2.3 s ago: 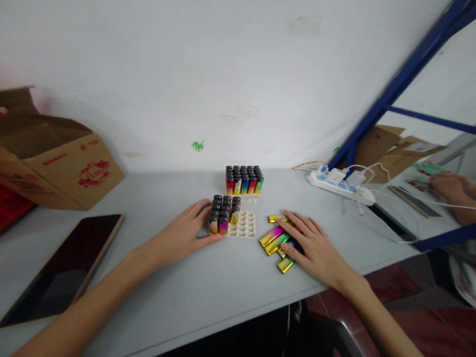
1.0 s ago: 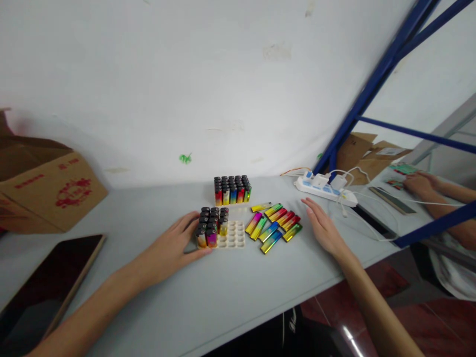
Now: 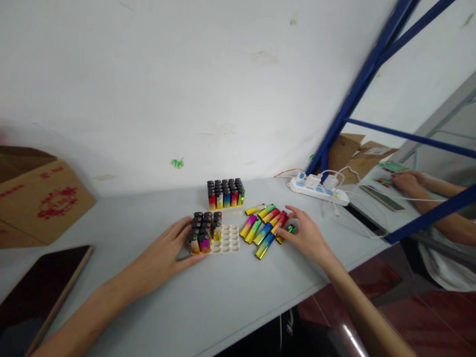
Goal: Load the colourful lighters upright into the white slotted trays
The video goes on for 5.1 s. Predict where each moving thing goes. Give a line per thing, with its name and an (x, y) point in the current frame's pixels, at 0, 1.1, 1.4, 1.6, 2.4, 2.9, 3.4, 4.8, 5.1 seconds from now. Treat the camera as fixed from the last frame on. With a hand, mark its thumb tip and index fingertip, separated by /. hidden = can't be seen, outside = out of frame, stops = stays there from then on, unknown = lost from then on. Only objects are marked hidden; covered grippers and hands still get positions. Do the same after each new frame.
red and gold lighter: (280, 222) (237, 189) (237, 205) (241, 205) (223, 226) (219, 232) stops
right hand: (275, 227)/(281, 207) (224, 184)/(229, 193) (216, 204)/(240, 216) (225, 202)/(242, 215) (214, 219)/(236, 230) (209, 242)/(226, 241) (207, 243)/(225, 241) (281, 203)/(277, 204) (289, 217)/(282, 215)

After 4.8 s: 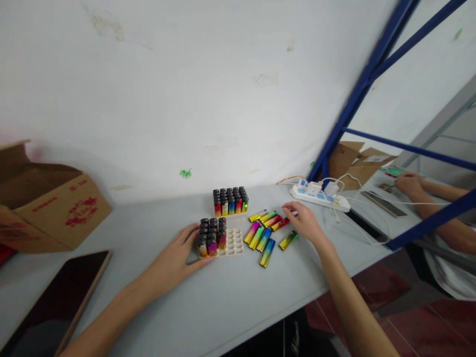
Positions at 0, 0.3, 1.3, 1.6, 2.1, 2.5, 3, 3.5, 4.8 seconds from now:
green and gold lighter: (288, 241) (288, 241) (266, 205) (241, 207) (249, 212) (237, 224) (228, 242) (219, 256) (219, 256)
green and gold lighter: (268, 216) (268, 216) (268, 216) (268, 216) (268, 216) (268, 216) (268, 216) hidden (270, 204)
right hand: (283, 209)/(280, 211) (292, 224)/(284, 222) (260, 196)/(261, 199) (227, 203)/(240, 214) (236, 208)/(248, 220) (226, 223)/(238, 232) (220, 250)/(229, 248) (249, 204)/(254, 214) (266, 204)/(270, 203)

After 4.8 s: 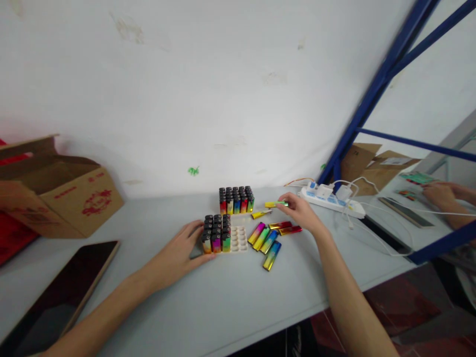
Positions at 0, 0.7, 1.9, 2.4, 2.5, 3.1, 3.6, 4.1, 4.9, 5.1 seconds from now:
white slotted lighter tray: (228, 241) (224, 251) stops
green and gold lighter: (277, 204) (256, 207) (250, 217) (250, 214) (246, 215) (236, 230) (235, 230) stops
blue and gold lighter: (269, 241) (269, 241) (269, 241) (269, 241) (269, 241) (269, 241) (269, 241) (269, 241) (269, 242) (266, 230)
left hand: (214, 254)/(213, 230) (206, 264)/(211, 232) (208, 264)/(213, 235) (209, 264)/(212, 235) (208, 264)/(212, 234) (211, 265)/(213, 235) (210, 265)/(213, 235) (208, 266)/(211, 234) (212, 264)/(212, 231) (213, 264)/(212, 232)
right hand: (273, 205)/(278, 205) (250, 202)/(258, 214) (237, 212)/(248, 226) (239, 213)/(248, 224) (235, 215)/(244, 227) (227, 229)/(243, 240) (224, 237)/(237, 243) (263, 210)/(263, 216) (274, 241)/(267, 238) (270, 232)/(268, 227)

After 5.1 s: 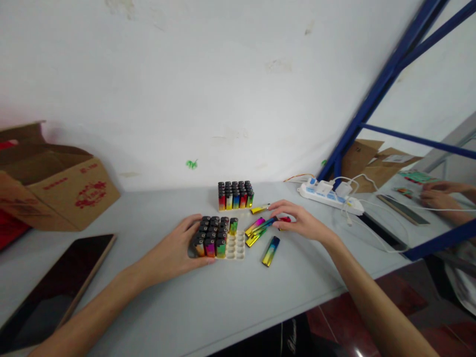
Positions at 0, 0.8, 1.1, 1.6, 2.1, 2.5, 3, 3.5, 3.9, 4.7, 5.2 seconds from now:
blue and gold lighter: (265, 225) (256, 206) (254, 208) (237, 222) (231, 221) stops
red and gold lighter: (289, 226) (289, 226) (289, 226) (289, 226) (289, 226) (289, 226) (290, 227) (281, 219) (254, 199) (252, 213) (240, 229)
right hand: (269, 227)/(267, 222) (240, 199)/(254, 216) (239, 200)/(250, 215) (225, 218)/(245, 228) (217, 230)/(242, 233) (263, 202)/(266, 205) (287, 228)/(286, 219) (281, 220)/(279, 212) (255, 184)/(249, 190) (236, 206)/(248, 219) (228, 222)/(248, 233)

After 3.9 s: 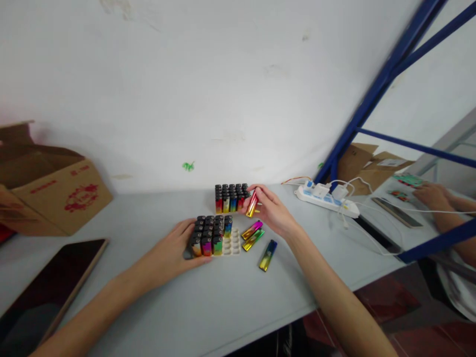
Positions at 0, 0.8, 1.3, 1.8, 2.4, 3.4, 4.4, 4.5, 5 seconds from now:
red and gold lighter: (253, 203) (250, 216) (238, 233) (230, 232) stops
magenta and gold lighter: (251, 230) (251, 230) hidden hidden (250, 231) (258, 197) (239, 227) (238, 231) (234, 238)
right hand: (254, 187)/(247, 193) (234, 209)/(245, 222) (226, 226)/(246, 237) (225, 230)/(241, 238) (258, 228)/(247, 227) (255, 185)/(256, 193) (234, 223)/(239, 229) (232, 230)/(241, 236) (228, 240)/(233, 239)

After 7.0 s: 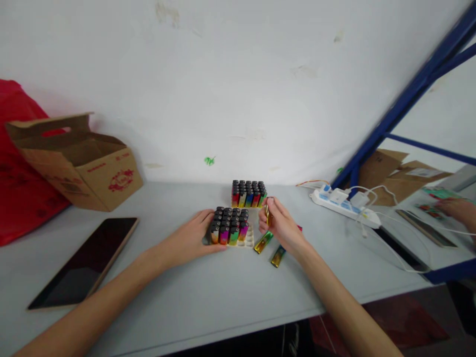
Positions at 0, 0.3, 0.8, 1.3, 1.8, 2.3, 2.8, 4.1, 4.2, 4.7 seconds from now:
silver and gold lighter: (268, 210) (265, 211) (266, 214) (265, 212) (251, 236) (244, 236) stops
red and gold lighter: (299, 227) (299, 227) (299, 227) (299, 227) (299, 227) (299, 227) (292, 223) (273, 208) (273, 206) (256, 212)
right hand: (264, 197)/(262, 208) (253, 205)/(267, 226) (252, 211)/(263, 228) (254, 209)/(263, 225) (245, 230)/(251, 241) (237, 233)/(250, 237) (290, 226)/(293, 226) (254, 203)/(266, 218) (256, 199)/(262, 215) (246, 210)/(254, 218)

